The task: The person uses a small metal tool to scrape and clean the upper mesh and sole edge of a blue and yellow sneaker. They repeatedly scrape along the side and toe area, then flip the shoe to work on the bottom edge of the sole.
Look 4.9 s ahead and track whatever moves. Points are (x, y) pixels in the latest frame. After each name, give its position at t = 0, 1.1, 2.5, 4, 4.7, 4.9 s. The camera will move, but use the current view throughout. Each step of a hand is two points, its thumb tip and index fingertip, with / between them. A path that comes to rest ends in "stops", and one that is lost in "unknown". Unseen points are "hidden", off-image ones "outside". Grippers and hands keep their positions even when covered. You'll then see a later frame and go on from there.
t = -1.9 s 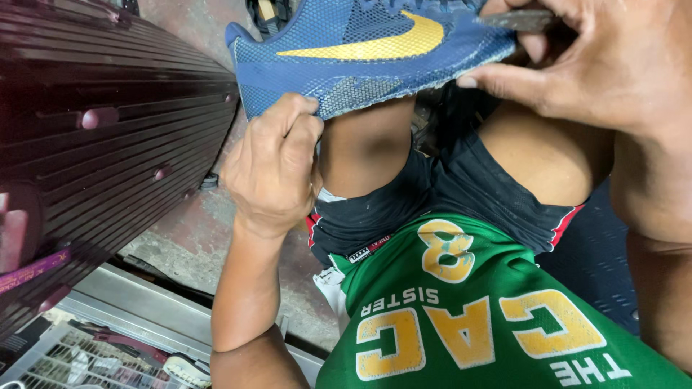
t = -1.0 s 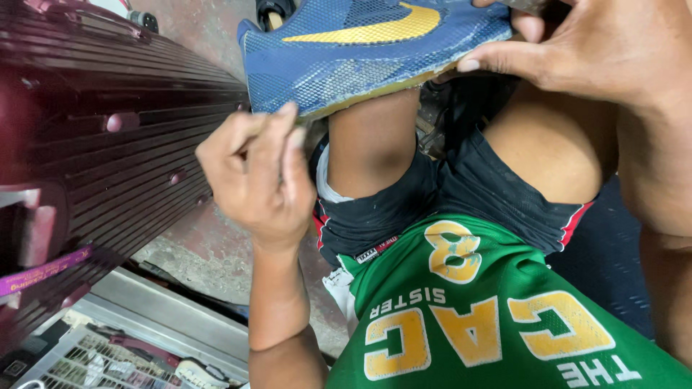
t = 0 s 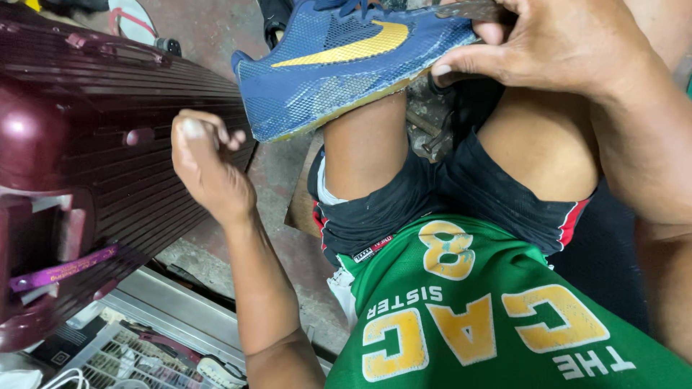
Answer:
blue and yellow sneaker: (344, 59) (388, 18) (392, 24) (364, 34) (329, 53) (326, 54)
thin metal scraping tool: (474, 11) (515, 64) (496, 67) (443, 93) (413, 182) (414, 202)
left hand: (201, 115)/(217, 121) (369, 40)/(348, 48) (367, 25)/(332, 52) (368, 73)/(341, 41) (343, 99)/(296, 69) (341, 98)/(298, 73)
right hand: (448, 70)/(457, 22) (452, 81)/(471, 70) (411, 75)/(445, 68) (463, 106)/(446, 72) (424, 189)/(400, 188) (423, 211)/(395, 198)

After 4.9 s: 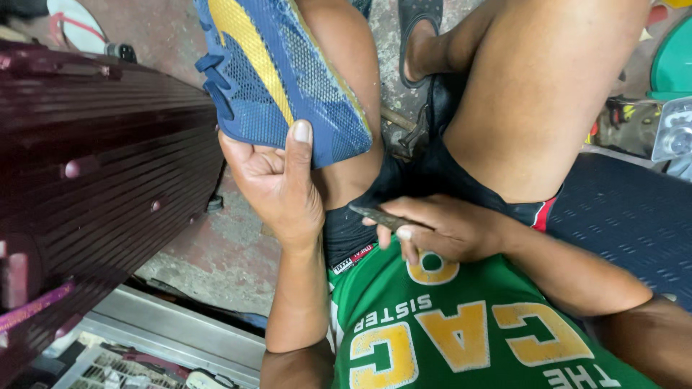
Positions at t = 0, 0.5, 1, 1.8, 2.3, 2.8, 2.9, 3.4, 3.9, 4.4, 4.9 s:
blue and yellow sneaker: (279, 78) (271, 82) (272, 81) (276, 77) (274, 79) (276, 81) (276, 79) (271, 80) (277, 82) (274, 73) (299, 79)
thin metal scraping tool: (391, 220) (364, 155) (364, 145) (362, 136) (363, 141) (362, 138) (361, 137) (360, 139) (349, 125) (410, 86) (451, 100)
left hand: (301, 126)/(250, 101) (302, 135)/(251, 117) (304, 133)/(252, 115) (308, 132)/(256, 110) (312, 136)/(256, 115) (315, 136)/(262, 118) (315, 137)/(263, 119) (304, 135)/(252, 115) (294, 133)/(245, 109) (268, 106)/(243, 81) (295, 103)/(264, 86)
right hand: (401, 231)/(372, 217) (398, 185)/(365, 144) (396, 179)/(367, 141) (395, 177)/(369, 129) (391, 174)/(363, 126) (396, 179)/(362, 121) (398, 180)/(364, 122) (408, 185)/(374, 130) (390, 167)/(354, 120) (431, 114)/(402, 75) (363, 121)/(392, 108)

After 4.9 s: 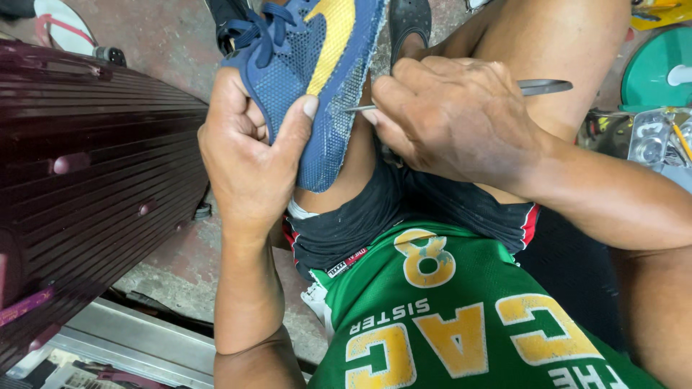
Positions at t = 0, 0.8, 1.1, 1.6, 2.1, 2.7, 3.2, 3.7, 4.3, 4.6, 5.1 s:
thin metal scraping tool: (454, 97) (454, 108) (453, 106) (451, 114) (456, 111) (449, 116) (448, 119) (451, 110) (440, 122) (435, 125) (446, 85)
left hand: (308, 97)/(280, 81) (311, 96)/(285, 93) (312, 91)/(287, 82) (315, 88)/(290, 77) (314, 89)/(290, 93) (310, 94)/(288, 80) (309, 83)/(287, 69) (310, 85)/(287, 76) (305, 80)/(282, 73) (303, 77)/(282, 69) (300, 87)/(280, 75)
right hand: (372, 117)/(400, 104) (362, 120)/(388, 114) (361, 123)/(386, 114) (361, 123)/(384, 112) (363, 120)/(386, 112) (364, 120)/(387, 110) (362, 131)/(384, 119) (359, 127)/(382, 114) (353, 134)/(376, 121) (358, 136)/(381, 124) (368, 101)/(394, 92)

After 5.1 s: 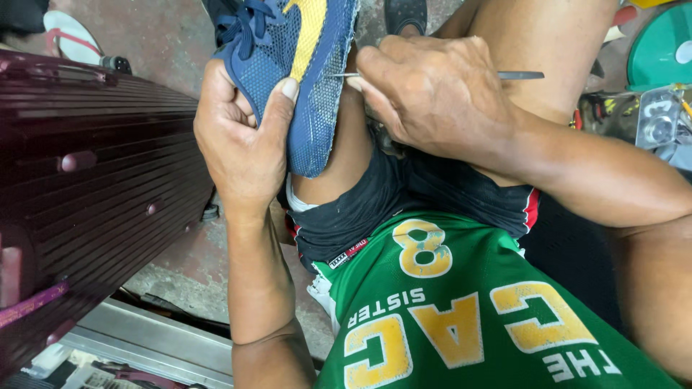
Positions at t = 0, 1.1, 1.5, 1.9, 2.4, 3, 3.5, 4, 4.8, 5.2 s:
blue and yellow sneaker: (297, 67) (294, 68) (290, 64) (282, 66) (294, 95) (304, 98) (297, 97) (303, 97) (308, 104) (306, 105)
thin metal scraping tool: (435, 75) (428, 86) (414, 123) (401, 128) (381, 109) (359, 89) (439, 78) (431, 94) (435, 82) (432, 103)
left hand: (288, 82)/(267, 71) (285, 73)/(267, 61) (277, 65)/(258, 53) (260, 56)/(244, 46) (273, 129)/(255, 105) (258, 108)/(233, 100) (296, 74)/(267, 69) (292, 75)/(264, 70) (296, 71)/(265, 65) (295, 70)/(265, 67)
right hand: (357, 93)/(382, 83) (343, 113)/(367, 105) (341, 137)/(364, 126) (334, 145)/(353, 133) (380, 97)/(399, 96) (320, 142)/(349, 104) (356, 96)/(386, 88) (340, 110)/(373, 101) (340, 107)/(372, 97) (346, 112)/(374, 98)

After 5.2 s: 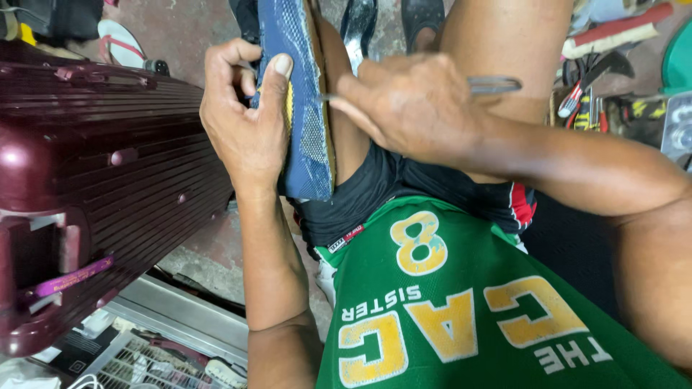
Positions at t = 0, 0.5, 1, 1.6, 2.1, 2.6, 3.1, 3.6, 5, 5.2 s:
blue and yellow sneaker: (298, 93) (298, 93) (297, 92) (296, 95) (298, 91) (288, 89) (286, 90) (285, 101) (291, 105) (293, 109)
thin metal scraping tool: (419, 91) (419, 87) (417, 83) (413, 93) (420, 91) (423, 50) (410, 70) (405, 93) (410, 110) (409, 109)
left hand: (287, 59)/(259, 57) (284, 53)/(255, 54) (280, 50)/(255, 59) (277, 52)/(255, 61) (277, 51)/(255, 58) (283, 77)/(257, 80) (284, 82)/(256, 82) (279, 82)/(255, 80) (267, 67)/(252, 74) (267, 65)/(254, 74)
right hand: (336, 100)/(363, 86) (334, 97)/(361, 86) (331, 107)/(361, 93) (323, 106)/(352, 91) (333, 110)/(358, 95) (354, 70)/(379, 62) (330, 87)/(358, 76) (325, 111)/(353, 100) (332, 120)/(354, 109) (330, 126)/(348, 112)

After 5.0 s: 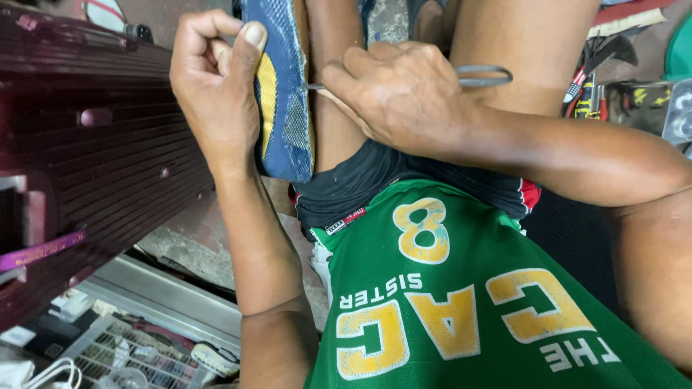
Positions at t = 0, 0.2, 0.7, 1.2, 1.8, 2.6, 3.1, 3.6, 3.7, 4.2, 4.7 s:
blue and yellow sneaker: (281, 76) (283, 79) (280, 69) (282, 64) (285, 57) (283, 49) (306, 54) (346, 29) (350, 27) (351, 24) (358, 20)
thin metal scraping tool: (409, 81) (407, 80) (425, 38) (424, 25) (425, 23) (454, 10) outside (512, 26) (513, 20) (506, 36) (502, 23)
left hand: (254, 31)/(239, 39) (254, 28)/(241, 38) (280, 78)/(248, 49) (296, 78)/(256, 40) (299, 73)/(258, 31) (281, 70)/(261, 23) (299, 59)/(298, 16) (364, 23)/outside stops
right hand: (325, 91)/(348, 79) (323, 98)/(342, 83) (342, 68)/(368, 55) (327, 48)/(361, 36) (332, 43)/(365, 29) (375, 32)/(399, 15) outside (450, 39)/(478, 21) (448, 37)/(473, 18) (441, 46)/(465, 27) (439, 37)/(462, 20)

